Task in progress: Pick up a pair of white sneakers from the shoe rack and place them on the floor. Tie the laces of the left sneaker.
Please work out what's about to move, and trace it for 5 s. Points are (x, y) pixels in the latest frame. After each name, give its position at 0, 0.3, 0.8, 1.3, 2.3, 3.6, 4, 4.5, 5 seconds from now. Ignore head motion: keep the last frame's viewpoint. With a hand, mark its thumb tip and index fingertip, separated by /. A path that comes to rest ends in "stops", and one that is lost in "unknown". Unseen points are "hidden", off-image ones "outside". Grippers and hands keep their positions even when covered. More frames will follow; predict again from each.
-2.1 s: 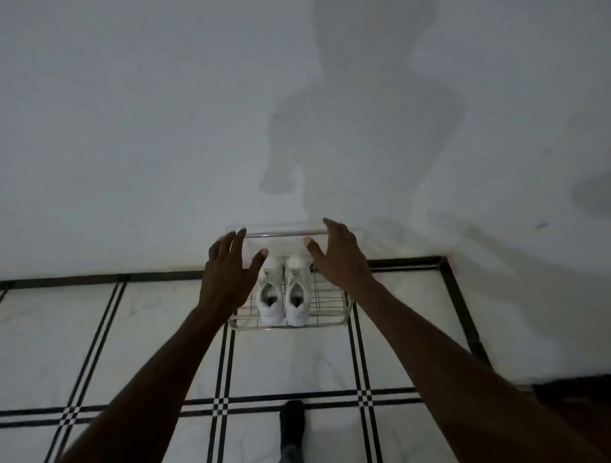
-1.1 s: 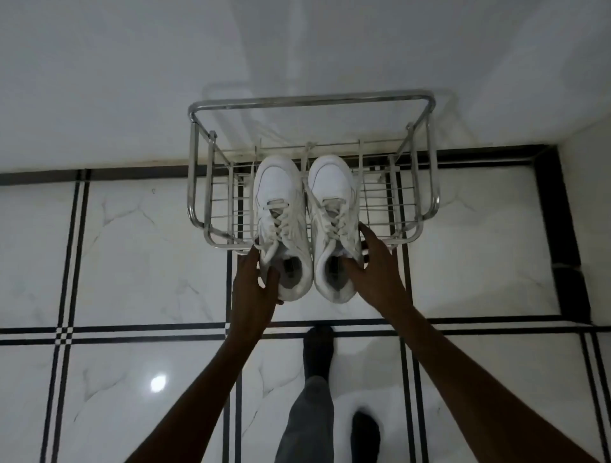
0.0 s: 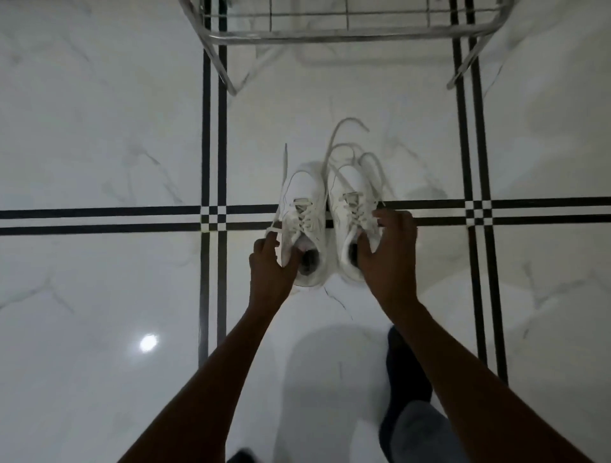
white lace-up sneaker: (304, 224) (304, 226) (301, 237) (300, 236) (297, 258) (298, 243) (300, 242) (299, 240) (293, 243)
white lace-up sneaker: (351, 220) (359, 233) stops
left hand: (300, 246)/(280, 226) (292, 231)/(270, 198) (285, 219)/(257, 183) (290, 226)/(290, 229) (270, 205)/(289, 211) (231, 235)/(227, 238) (271, 243)/(277, 241) (258, 246)/(268, 241) (251, 252)/(258, 249)
right hand: (361, 237)/(373, 217) (305, 224)/(316, 236) (314, 214)/(318, 224) (311, 216)/(318, 226) (273, 230)/(284, 244) (346, 206)/(362, 187) (323, 231)/(311, 239) (332, 236)/(321, 238) (316, 239)/(314, 244)

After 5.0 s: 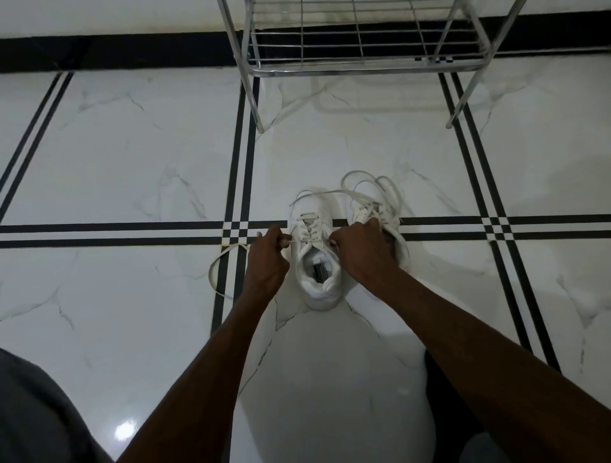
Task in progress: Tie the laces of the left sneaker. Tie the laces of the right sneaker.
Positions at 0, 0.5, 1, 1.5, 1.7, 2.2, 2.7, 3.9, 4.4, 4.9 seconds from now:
white lace-up sneaker: (315, 248) (310, 251) (317, 249) (318, 247) (316, 249) (315, 253) (314, 254) (312, 253) (296, 244) (342, 238)
white lace-up sneaker: (384, 232) (384, 232) (384, 232) (384, 232) (384, 232) (384, 232) (384, 232) (384, 232) (384, 232) (415, 236)
left hand: (274, 255)/(282, 248) (284, 194)/(298, 215) (303, 210)/(313, 199) (306, 216)/(292, 203) (300, 216)/(289, 206) (305, 220)/(309, 215) (264, 252)/(273, 247) (285, 239)/(292, 243) (276, 206)/(278, 204) (388, 214)/(378, 228)
right hand: (340, 239)/(337, 248) (331, 178)/(320, 197) (318, 208)/(325, 204) (312, 207)/(307, 209) (315, 222)/(313, 219) (314, 217)/(318, 213) (370, 234)/(370, 230) (336, 245)/(336, 240) (341, 217)/(336, 214) (387, 213)/(391, 235)

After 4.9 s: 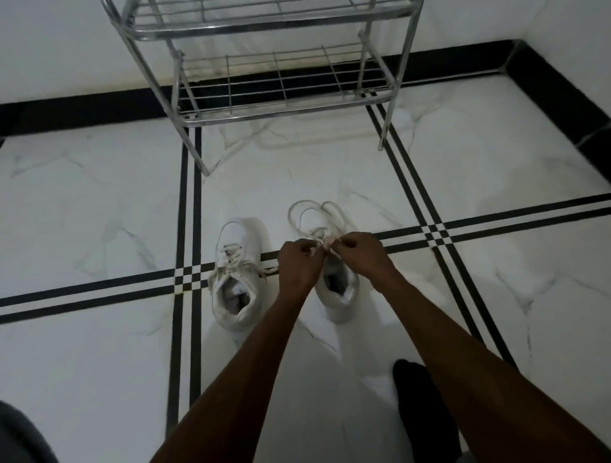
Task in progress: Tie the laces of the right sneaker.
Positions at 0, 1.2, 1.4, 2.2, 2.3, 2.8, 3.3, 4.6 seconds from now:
white lace-up sneaker: (330, 263) (304, 284) (304, 282) (305, 279) (304, 278) (307, 277) (306, 274) (312, 277)
left hand: (329, 238)/(324, 253) (292, 209)/(299, 220) (293, 220)/(305, 241) (246, 229)/(246, 237) (216, 248)/(211, 256) (285, 266)/(298, 260) (272, 287)/(282, 285) (295, 233)/(303, 224)
right hand: (328, 238)/(336, 257) (293, 243)/(289, 255) (293, 236)/(305, 251) (319, 227)/(322, 235) (345, 241)/(352, 245) (331, 261)/(321, 256) (344, 266)/(340, 271) (306, 235)/(307, 232)

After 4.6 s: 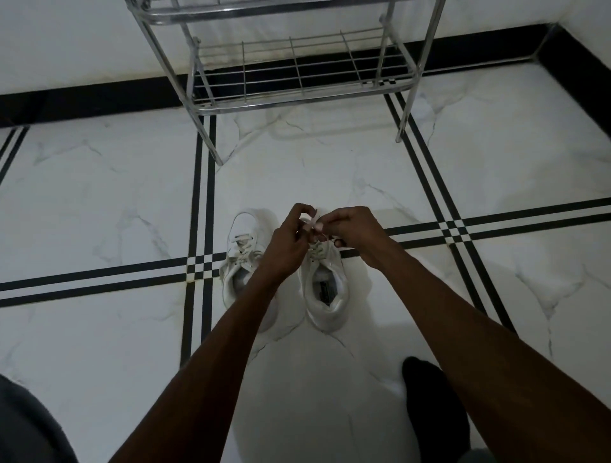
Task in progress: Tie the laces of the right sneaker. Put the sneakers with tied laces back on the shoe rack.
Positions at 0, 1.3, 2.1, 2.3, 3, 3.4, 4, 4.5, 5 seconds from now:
white lace-up sneaker: (245, 264) (245, 264) (245, 264) (245, 264) (245, 264) (221, 273) outside hidden outside
white lace-up sneaker: (323, 270) (320, 268) (320, 268) (321, 268) (321, 268) (313, 263) (322, 187) outside outside
left hand: (307, 225)/(315, 216) (287, 245)/(292, 241) (279, 272)/(290, 244) (283, 271)/(298, 265) (285, 262)/(292, 250) (246, 268)/(244, 265) (253, 212)/(245, 191) outside outside
right hand: (318, 227)/(319, 225) (344, 236)/(346, 236) (346, 254)/(342, 233) (343, 255)/(338, 258) (340, 256)/(341, 252) (318, 277)/(323, 249) (336, 205)/(338, 177) outside outside

